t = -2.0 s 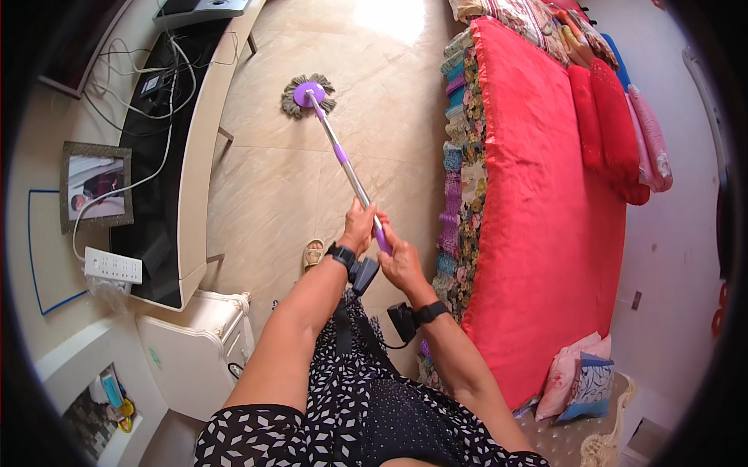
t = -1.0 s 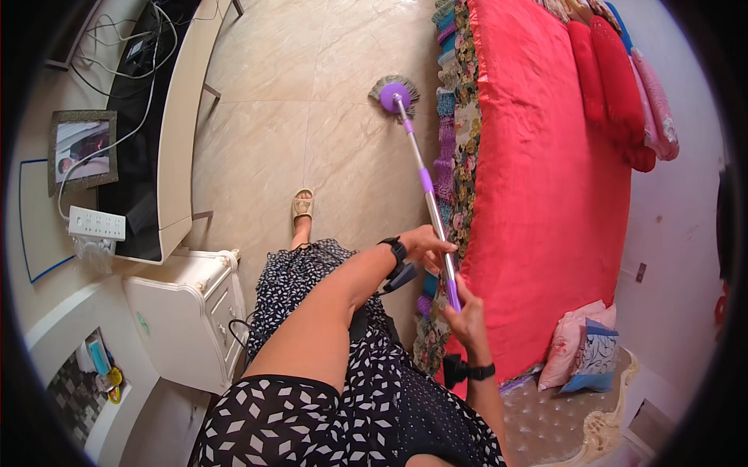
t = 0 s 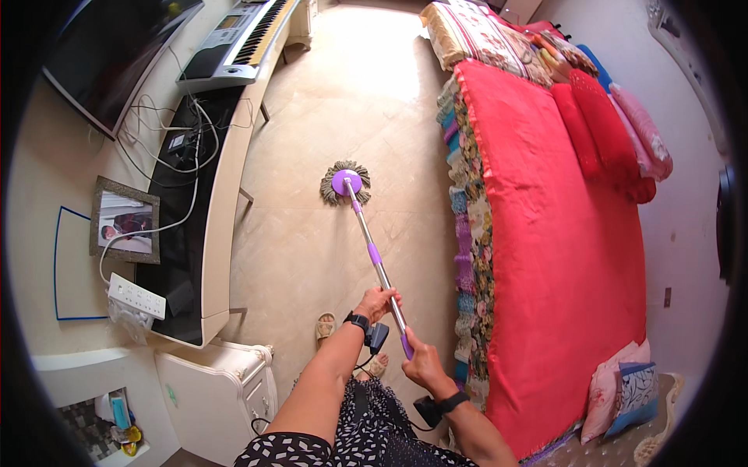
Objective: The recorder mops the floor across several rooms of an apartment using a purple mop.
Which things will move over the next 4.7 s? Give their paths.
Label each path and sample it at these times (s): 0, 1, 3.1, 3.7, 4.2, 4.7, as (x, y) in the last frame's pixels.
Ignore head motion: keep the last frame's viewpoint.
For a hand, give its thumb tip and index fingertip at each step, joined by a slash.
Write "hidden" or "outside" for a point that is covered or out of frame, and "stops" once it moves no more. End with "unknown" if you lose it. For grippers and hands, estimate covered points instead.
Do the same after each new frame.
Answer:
purple spin mop: (374, 253) (273, 262) (383, 343) (403, 310) (425, 410) (425, 460)
left hand: (395, 289)/(393, 291) (318, 279)/(321, 284) (401, 338)/(405, 342) (443, 348)/(433, 338) (449, 424)/(448, 427) (441, 458)/(440, 458)
right hand: (409, 359)/(409, 329) (361, 335)/(342, 310) (479, 413)/(468, 397) (447, 404)/(444, 379) outside outside

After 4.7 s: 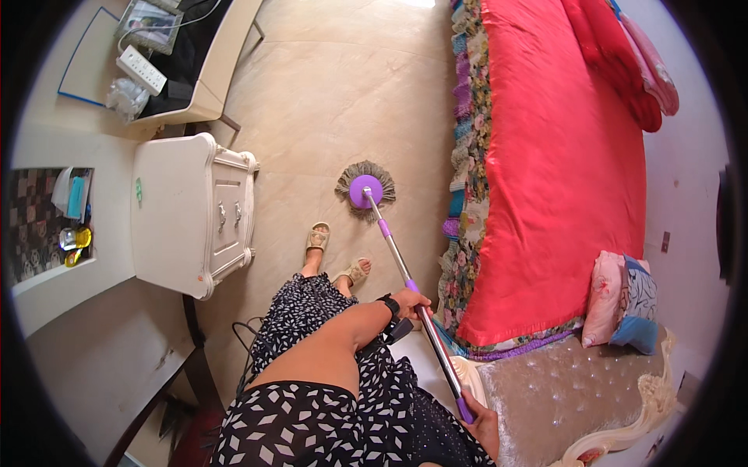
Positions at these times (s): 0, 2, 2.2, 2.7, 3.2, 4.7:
purple spin mop: (411, 285) (327, 304) (323, 295) (386, 253) (412, 287) (315, 375)
left hand: (429, 299)/(429, 301) (360, 299)/(363, 300) (352, 293)/(356, 293) (403, 275)/(402, 275) (410, 329)/(400, 303) (322, 398)/(323, 392)
right hand: (463, 421)/(467, 391) (431, 384)/(411, 366) (420, 379)/(403, 362) (398, 386)/(410, 358) (372, 393)/(395, 375) outside/(305, 464)

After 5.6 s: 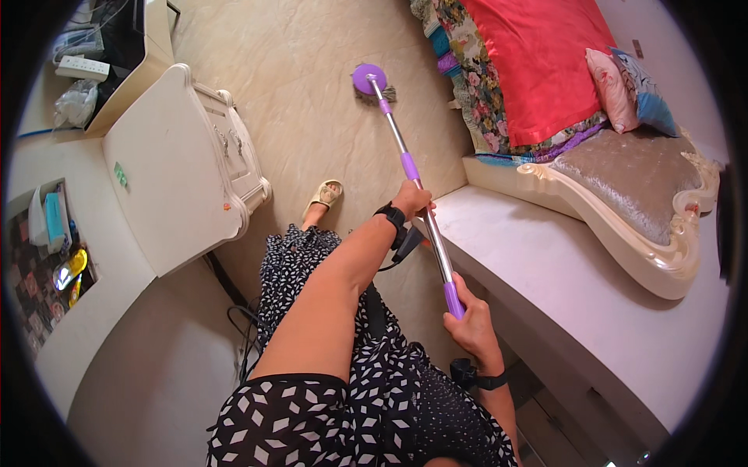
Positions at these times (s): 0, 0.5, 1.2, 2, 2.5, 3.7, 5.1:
purple spin mop: (409, 167) (399, 288) (438, 254) (414, 282) (454, 284) (340, 257) (440, 304)
left hand: (428, 198)/(425, 194) (416, 298)/(411, 291) (454, 280)/(444, 268) (435, 304)/(434, 303) (466, 317)/(461, 310) (374, 254)/(375, 252) (452, 322)/(445, 318)
right hand: (453, 315)/(459, 277) (458, 392)/(456, 370) (444, 362)/(452, 339) (441, 389)/(446, 370) (445, 381)/(458, 360) (409, 365)/(403, 340) (439, 393)/(448, 373)

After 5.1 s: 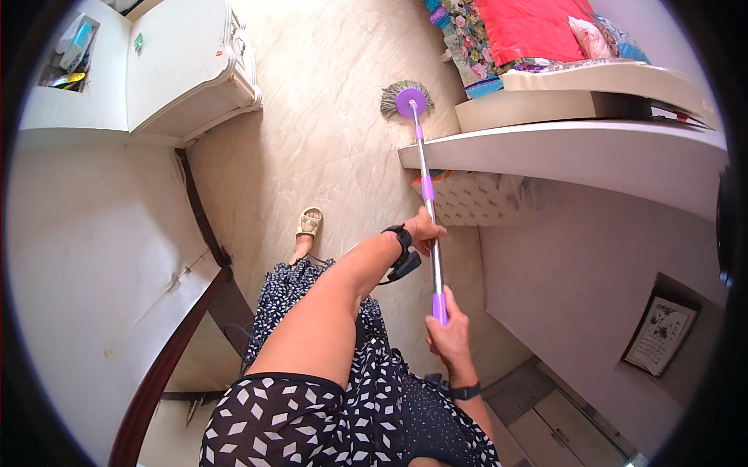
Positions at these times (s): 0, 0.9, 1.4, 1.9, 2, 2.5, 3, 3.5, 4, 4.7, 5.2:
purple spin mop: (428, 188) (417, 179) (417, 85) (353, 111) (359, 134) (348, 169) (198, 192) (245, 253) (374, 244) (375, 196) (396, 281)
left hand: (446, 231)/(435, 229) (434, 219)/(428, 214) (383, 183)/(382, 187) (383, 155)/(385, 163) (386, 157)/(390, 166) (384, 161)/(389, 163) (237, 159)/(242, 160) (276, 214)/(284, 212) (402, 222)/(402, 220) (423, 222)/(414, 217) (418, 284)/(420, 287)
right hand: (433, 319)/(444, 289) (415, 311)/(432, 282) (433, 171)/(431, 149) (457, 202)/(441, 170) (477, 225)/(459, 193) (508, 245)/(503, 216) (278, 231)/(249, 209) (368, 308)/(336, 292) (493, 337)/(486, 323) (444, 317)/(441, 296) (467, 403)/(466, 383)

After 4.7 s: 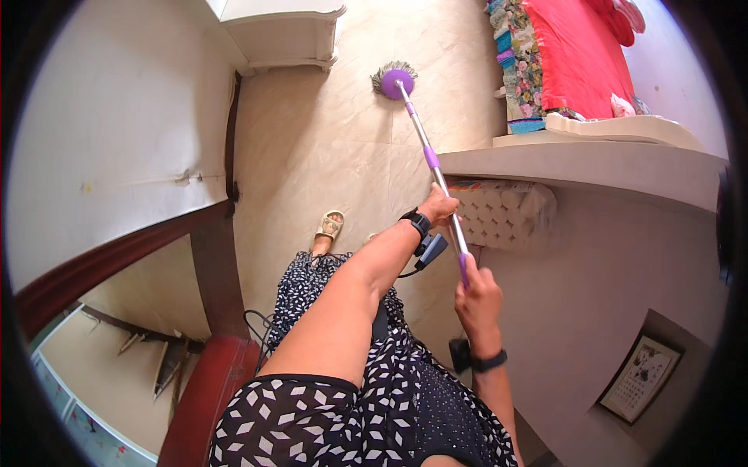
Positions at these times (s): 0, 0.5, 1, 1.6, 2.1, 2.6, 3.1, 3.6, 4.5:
purple spin mop: (431, 158) (425, 242) (453, 202) (452, 209) (409, 281) (342, 323) (335, 303) (279, 225) (437, 378)
left hand: (458, 203)/(449, 198) (438, 259)/(437, 265) (455, 220)/(452, 220) (453, 243)/(449, 257) (424, 287)/(419, 289) (370, 309)/(370, 310) (367, 293)/(367, 292) (314, 242)/(317, 244) (426, 396)/(419, 398)
right hand: (466, 285)/(472, 258) (469, 386)/(475, 358) (449, 327)/(468, 302) (438, 333)/(454, 303) (433, 411)/(436, 385) (429, 416)/(413, 404) (409, 413)/(398, 400) (334, 331)/(323, 307) (409, 453)/(420, 440)

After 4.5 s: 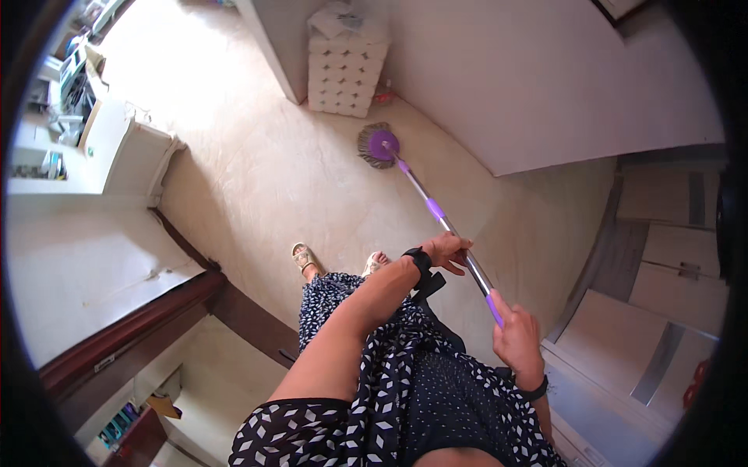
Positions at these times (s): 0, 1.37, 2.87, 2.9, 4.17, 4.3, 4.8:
purple spin mop: (435, 209) (492, 291) (364, 231) (364, 221) (543, 290) (553, 278) (565, 227)
left hand: (469, 242)/(464, 252) (479, 332)/(477, 324) (343, 217)/(342, 222) (351, 218)/(350, 222) (527, 296)/(521, 300) (538, 282)/(533, 288) (550, 241)/(545, 244)
right hand: (502, 324)/(494, 294) (496, 400)/(509, 379) (436, 264)/(436, 265) (448, 267)/(448, 267) (530, 339)/(541, 330) (543, 318)/(552, 309) (558, 263)/(560, 256)

